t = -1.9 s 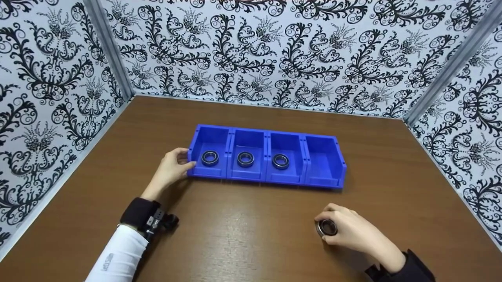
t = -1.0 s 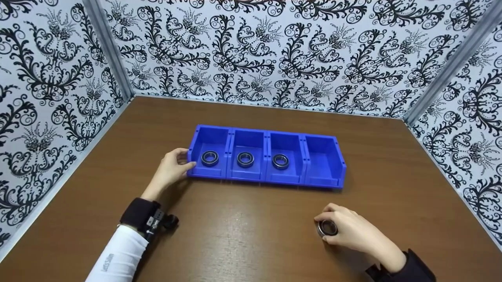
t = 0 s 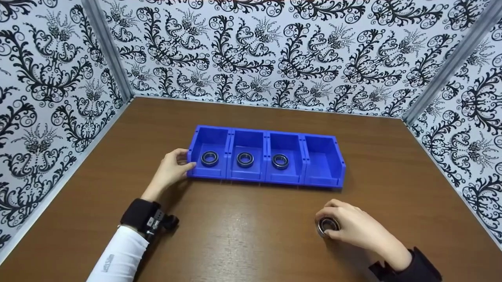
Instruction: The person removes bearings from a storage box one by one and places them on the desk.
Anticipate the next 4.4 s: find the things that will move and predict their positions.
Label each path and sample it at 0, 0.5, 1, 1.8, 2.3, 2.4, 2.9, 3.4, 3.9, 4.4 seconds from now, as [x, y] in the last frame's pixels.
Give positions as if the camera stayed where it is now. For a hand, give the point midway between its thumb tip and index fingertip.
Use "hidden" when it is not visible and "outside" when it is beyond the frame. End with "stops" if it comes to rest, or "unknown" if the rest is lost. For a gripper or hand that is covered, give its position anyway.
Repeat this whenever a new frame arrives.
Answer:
right hand: [322, 228] [323, 221] [325, 210] [322, 196] [317, 186] [317, 184] [311, 176] [305, 171] [299, 166] [294, 162]

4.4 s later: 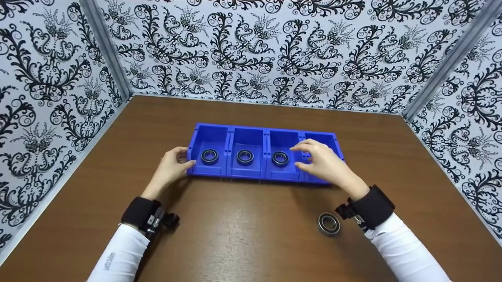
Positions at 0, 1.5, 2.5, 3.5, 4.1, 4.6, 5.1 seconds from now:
right hand: [294, 159] [280, 157] [276, 157] [276, 162] stops

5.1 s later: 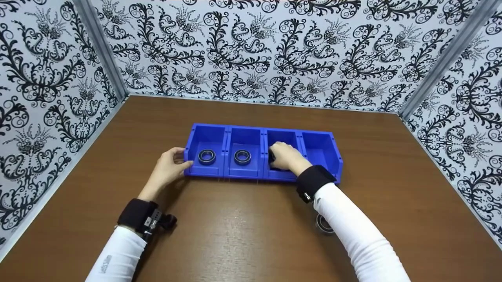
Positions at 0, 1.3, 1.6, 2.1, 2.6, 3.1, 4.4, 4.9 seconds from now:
black and silver ball bearing: [274, 157] [274, 155] [275, 155] [276, 154] [277, 152] [278, 150] [280, 144] [281, 142]
right hand: [275, 163] [275, 162] [275, 161] [275, 159] [275, 157] [275, 155] [276, 149] [277, 147]

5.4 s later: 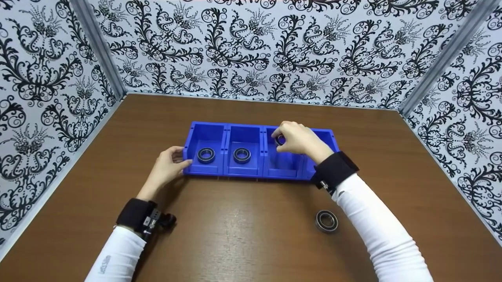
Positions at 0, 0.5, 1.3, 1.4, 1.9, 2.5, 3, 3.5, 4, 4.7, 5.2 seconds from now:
black and silver ball bearing: [281, 140] [282, 141] [282, 145] [282, 146] [282, 151] [282, 158] [282, 164] [283, 172] [283, 178] [283, 188] [283, 195]
right hand: [276, 145] [277, 146] [278, 150] [278, 151] [278, 156] [278, 164] [278, 171] [277, 177] [277, 182] [279, 195] [280, 202]

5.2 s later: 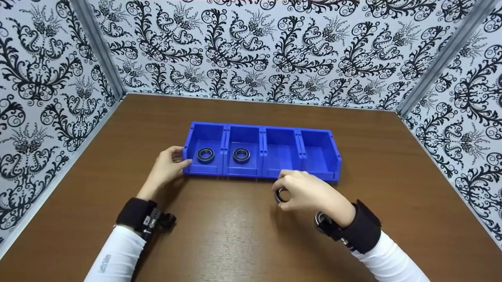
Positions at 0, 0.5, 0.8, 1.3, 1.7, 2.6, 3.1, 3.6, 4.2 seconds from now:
black and silver ball bearing: [282, 195] [283, 202] [283, 206] [282, 212] [281, 215] [280, 219] stops
right hand: [279, 202] [279, 208] [279, 211] [279, 219] [277, 222] [277, 225] stops

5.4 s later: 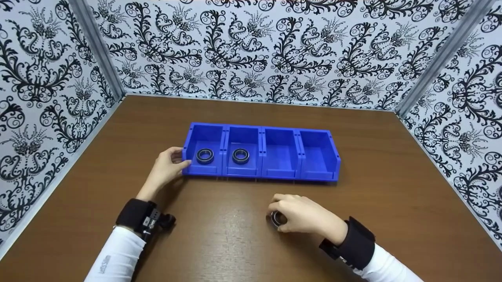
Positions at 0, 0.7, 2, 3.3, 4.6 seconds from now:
right hand: [276, 225] [275, 211] [313, 173] [341, 162] [334, 162]

